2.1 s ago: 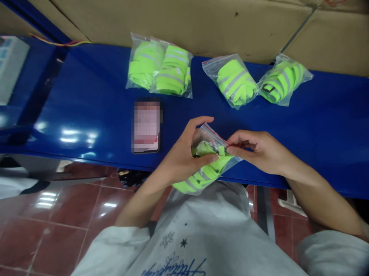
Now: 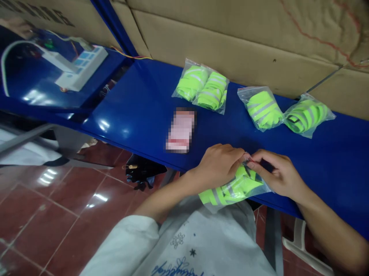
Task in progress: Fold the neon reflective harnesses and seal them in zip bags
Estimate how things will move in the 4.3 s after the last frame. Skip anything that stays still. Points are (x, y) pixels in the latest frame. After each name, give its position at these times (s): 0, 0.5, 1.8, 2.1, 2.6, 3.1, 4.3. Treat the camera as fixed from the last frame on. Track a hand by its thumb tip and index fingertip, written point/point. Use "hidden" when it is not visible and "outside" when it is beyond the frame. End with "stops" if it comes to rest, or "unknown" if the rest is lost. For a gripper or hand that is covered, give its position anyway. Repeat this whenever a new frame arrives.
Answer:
zip bag with neon harness inside: (234, 186) (233, 183) (225, 177) (220, 171) (242, 172) (160, 71) (170, 77)
left hand: (244, 158)/(241, 164) (245, 157)/(246, 155) (236, 148)/(231, 151) (226, 146)/(219, 147) (236, 196)/(236, 152) (156, 101)/(136, 84) (176, 82)/(171, 71)
right hand: (248, 165)/(251, 168) (250, 165)/(252, 166) (254, 164)/(251, 163) (255, 169)/(250, 165) (280, 160)/(274, 157) (291, 151)/(284, 139) (238, 161)/(237, 139)

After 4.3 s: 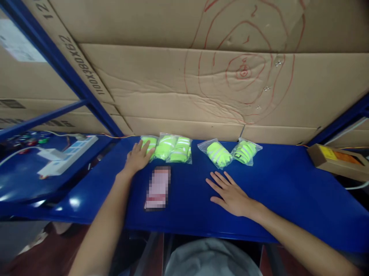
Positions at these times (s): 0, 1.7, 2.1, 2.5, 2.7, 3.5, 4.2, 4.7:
zip bag with neon harness inside: (148, 146) (142, 150) stops
clear zip bag: (246, 152) (244, 153) (244, 155) (234, 167) (233, 169) (230, 167) stops
neon reflective harness: (246, 152) (244, 155) (245, 156) (235, 166) (234, 167) (231, 166) stops
right hand: (211, 200)/(205, 180) (246, 158)/(254, 154) (248, 164)/(257, 150) (247, 171)/(242, 164) (241, 179)/(238, 173) (239, 187)/(239, 184) (233, 193)/(234, 190) (233, 186)/(233, 189)

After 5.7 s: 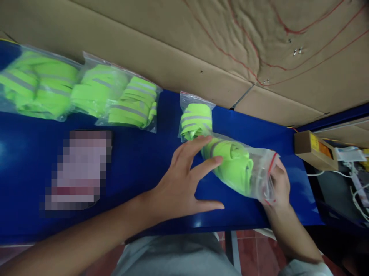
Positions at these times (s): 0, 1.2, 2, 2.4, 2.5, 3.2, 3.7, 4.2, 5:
clear zip bag: (239, 167) (222, 166) (223, 170) (222, 173) (224, 174) (225, 168) (226, 164) (218, 129) (233, 117)
neon reflective harness: (229, 163) (217, 167) (217, 170) (218, 173) (222, 175) (226, 171) (228, 164) (279, 132) (239, 167)
left hand: (223, 206)/(221, 162) (203, 179)/(214, 154) (204, 184)/(215, 157) (206, 187)/(218, 162) (207, 187)/(221, 163) (212, 181)/(228, 155) (210, 173)/(222, 148) (206, 149)/(203, 126) (250, 173)/(244, 157)
right hand: (267, 160)/(259, 170) (234, 164)/(233, 158) (229, 178)/(221, 163) (225, 190)/(217, 162) (226, 194)/(218, 158) (225, 184)/(221, 161) (232, 174)/(226, 151) (292, 138)/(287, 130) (237, 175)/(245, 169)

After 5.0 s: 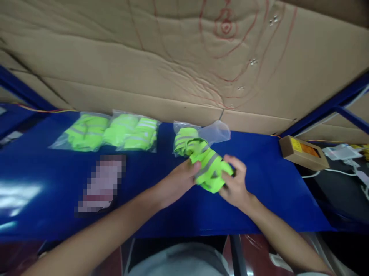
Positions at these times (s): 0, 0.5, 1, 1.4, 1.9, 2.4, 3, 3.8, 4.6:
neon reflective harness: (209, 166) (202, 160) (198, 174) (192, 184) (197, 185) (203, 189) (199, 192) (203, 193) (206, 201)
left hand: (202, 163)/(212, 159) (190, 174)/(194, 160) unknown
right hand: (215, 176)/(216, 168) (216, 163)/(211, 163) (219, 159)/(213, 169) (207, 174)/(212, 179) (208, 180)/(212, 157) (210, 174)/(216, 168) (206, 181)/(205, 168) (216, 172)/(213, 163) (202, 196)/(199, 176)

